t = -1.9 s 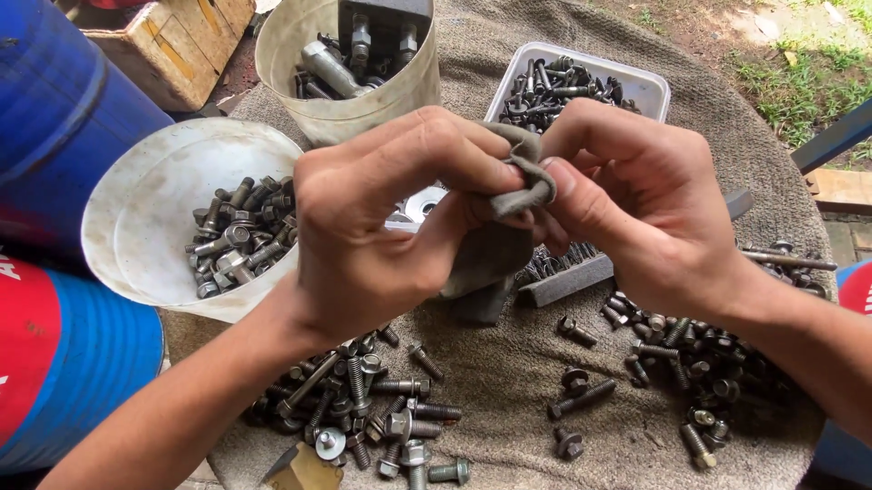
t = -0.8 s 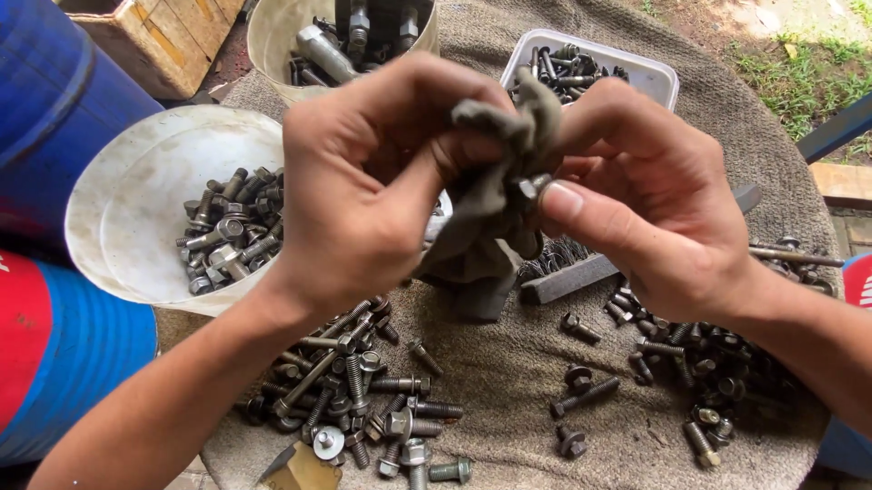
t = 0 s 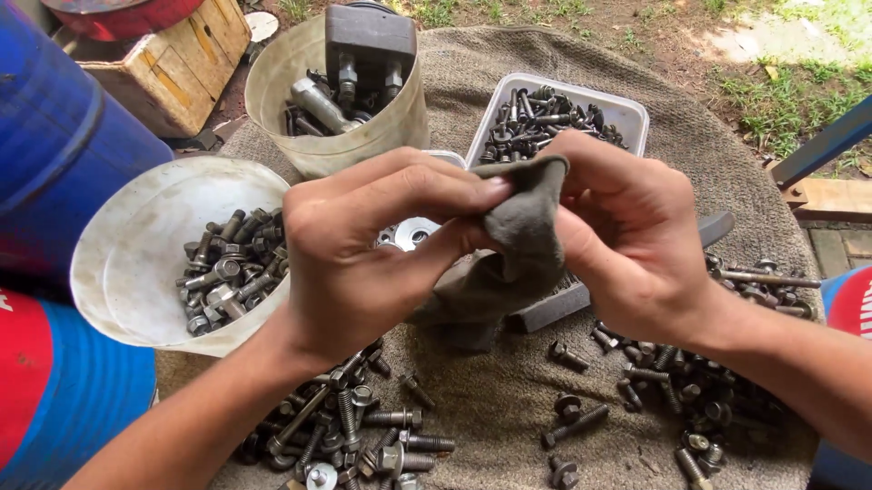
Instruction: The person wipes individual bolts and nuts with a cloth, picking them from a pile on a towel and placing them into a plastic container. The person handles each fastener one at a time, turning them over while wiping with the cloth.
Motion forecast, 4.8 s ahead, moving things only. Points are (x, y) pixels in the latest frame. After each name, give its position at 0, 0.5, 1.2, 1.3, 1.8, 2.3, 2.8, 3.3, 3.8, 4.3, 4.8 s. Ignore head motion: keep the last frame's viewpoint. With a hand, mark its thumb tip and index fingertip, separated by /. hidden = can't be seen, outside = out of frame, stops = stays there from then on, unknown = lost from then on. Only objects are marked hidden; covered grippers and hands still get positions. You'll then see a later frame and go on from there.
grey-green cloth: (507, 252) (524, 250) (516, 240) (498, 242) (478, 248) (488, 243) (491, 254) (475, 252) (496, 250) (486, 244) (475, 254)
left hand: (500, 220)/(497, 194) (509, 232)/(507, 232) (506, 219)/(492, 166) (496, 214)/(472, 178) (478, 186)/(463, 178) (483, 206)/(468, 182) (483, 232)/(450, 212) (472, 196)/(481, 172) (491, 223)/(487, 192) (485, 202)/(480, 167) (471, 197)/(471, 182)
right hand: (541, 214)/(513, 202) (553, 216)/(524, 228) (534, 201)/(535, 196) (524, 194)/(532, 194) (517, 223)/(525, 183) (522, 195)/(527, 163) (503, 234)/(493, 205) (512, 228)/(507, 194) (504, 213)/(514, 194) (511, 213)/(516, 171) (502, 235)/(507, 198)

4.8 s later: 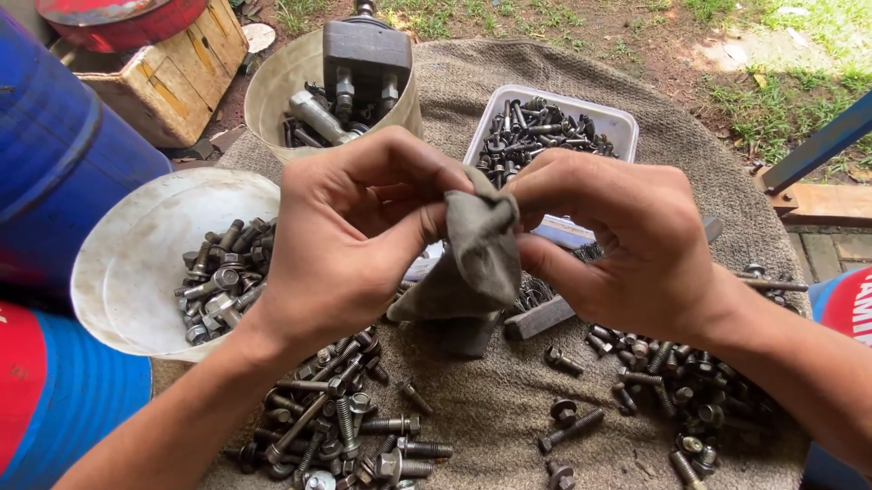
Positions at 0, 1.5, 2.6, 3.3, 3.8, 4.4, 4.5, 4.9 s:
grey-green cloth: (470, 261) (439, 219) (480, 256) (474, 264) (445, 272) (451, 254) (448, 262) (447, 229)
short hex-head bolt: hidden (520, 189) (526, 195) (508, 206) hidden hidden hidden hidden
small steel bolt: (416, 397) (416, 397) (416, 397) (416, 397) (416, 397) (416, 397) (416, 397) (447, 331)
left hand: (465, 207)/(466, 192) (414, 162)/(400, 120) (498, 225)/(501, 176) (503, 233)/(495, 180) (470, 206)/(448, 183) (481, 208)/(464, 184) (473, 198)/(457, 181) (435, 144)/(437, 113)
right hand: (496, 242)/(500, 207) (528, 198)/(554, 154) (525, 202)/(564, 174) (519, 208)/(534, 177) (530, 350)/(562, 333) (440, 405)/(425, 387) (435, 410)/(388, 372) (431, 426)/(431, 414)

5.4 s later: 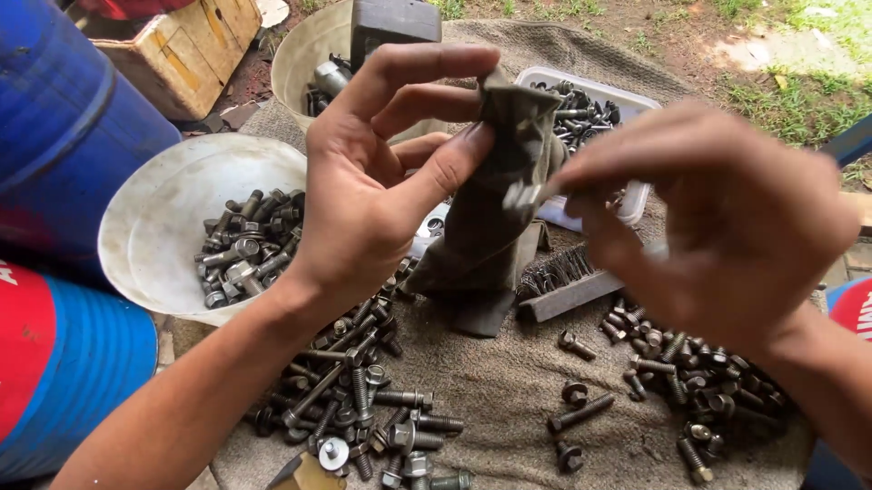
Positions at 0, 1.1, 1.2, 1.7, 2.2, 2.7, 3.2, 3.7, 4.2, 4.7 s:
grey-green cloth: (490, 204) (517, 230) (515, 230) (506, 232) (502, 221) (512, 225) (510, 223) (510, 222) (524, 230) (519, 228)
small steel bolt: (531, 196) (539, 181) (537, 185) (527, 167) (523, 150) (543, 174) hidden hidden hidden hidden
left hand: (490, 137)/(481, 66) (529, 189)/(541, 158) (530, 192)/(531, 147) (516, 180)/(516, 148) (506, 164)/(501, 134) (522, 194)/(523, 163) (514, 183)/(509, 160) (523, 196)/(515, 180) (529, 212)/(528, 193) (524, 209)/(516, 202)
right hand: (567, 199)/(570, 182) (560, 170)/(568, 209) (555, 172)/(567, 199) (543, 168)/(555, 158) (551, 161)/(555, 144) (563, 164)/(570, 174) (561, 163)/(571, 151) (557, 179)/(558, 165) (587, 182)/(609, 243) (567, 194)/(574, 198)

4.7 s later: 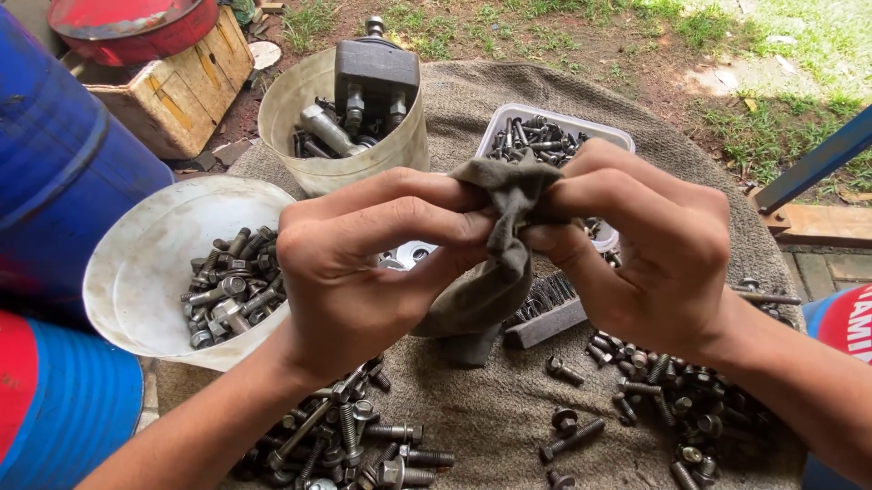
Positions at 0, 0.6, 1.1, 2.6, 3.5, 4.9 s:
grey-green cloth: (490, 259) (488, 251) (492, 251) (503, 249) (478, 265) (454, 210)
small steel bolt: hidden (545, 204) (534, 216) hidden hidden (258, 222)
long flanged hex bolt: (395, 433) (395, 433) (395, 433) (395, 433) (395, 433) (453, 409)
left hand: (495, 240)/(486, 234) (491, 227)/(473, 212) (489, 225)/(483, 218) (506, 258)/(493, 227) (483, 229)/(485, 210) (449, 173)/(432, 149)
right hand: (536, 225)/(544, 228) (533, 211)/(555, 176) (556, 212)/(546, 219) (535, 234)/(564, 247) (523, 473)/(575, 431) (502, 391)/(436, 386)

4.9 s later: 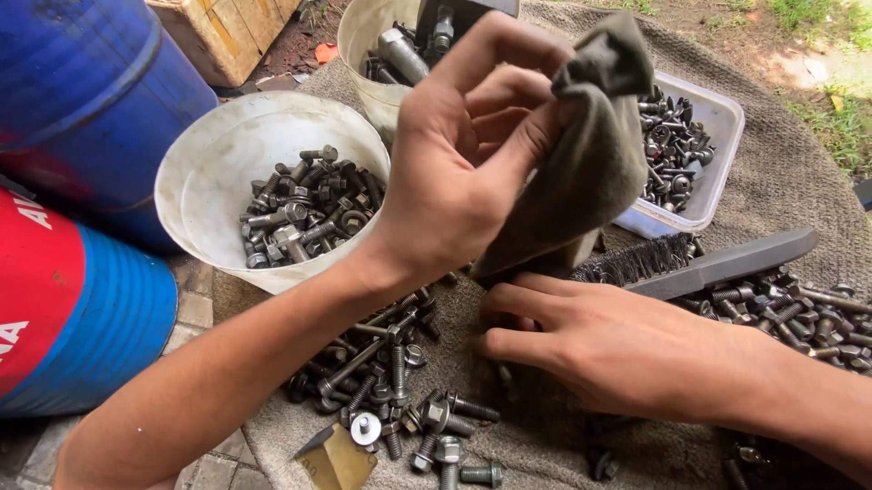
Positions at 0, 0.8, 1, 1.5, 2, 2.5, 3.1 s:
grey-green cloth: (575, 157) (622, 155) (593, 154) (607, 199) (628, 190) (655, 207) (626, 210)
long flanged hex bolt: (503, 373) (716, 122) (698, 105) (655, 164) (678, 157) (680, 164) (682, 172)
left hand: (579, 112)/(566, 80) (591, 124)/(586, 41) (584, 128)/(581, 69) (606, 181)/(617, 112) (610, 180)/(631, 139) (645, 219)/(654, 182) (608, 201)/(626, 145)
right hand: (557, 363)/(491, 347) (784, 137)/(786, 104) (750, 125)/(758, 97) (728, 157)/(723, 237) (685, 159)/(686, 132) (720, 165)/(711, 226) (683, 170)/(709, 138)

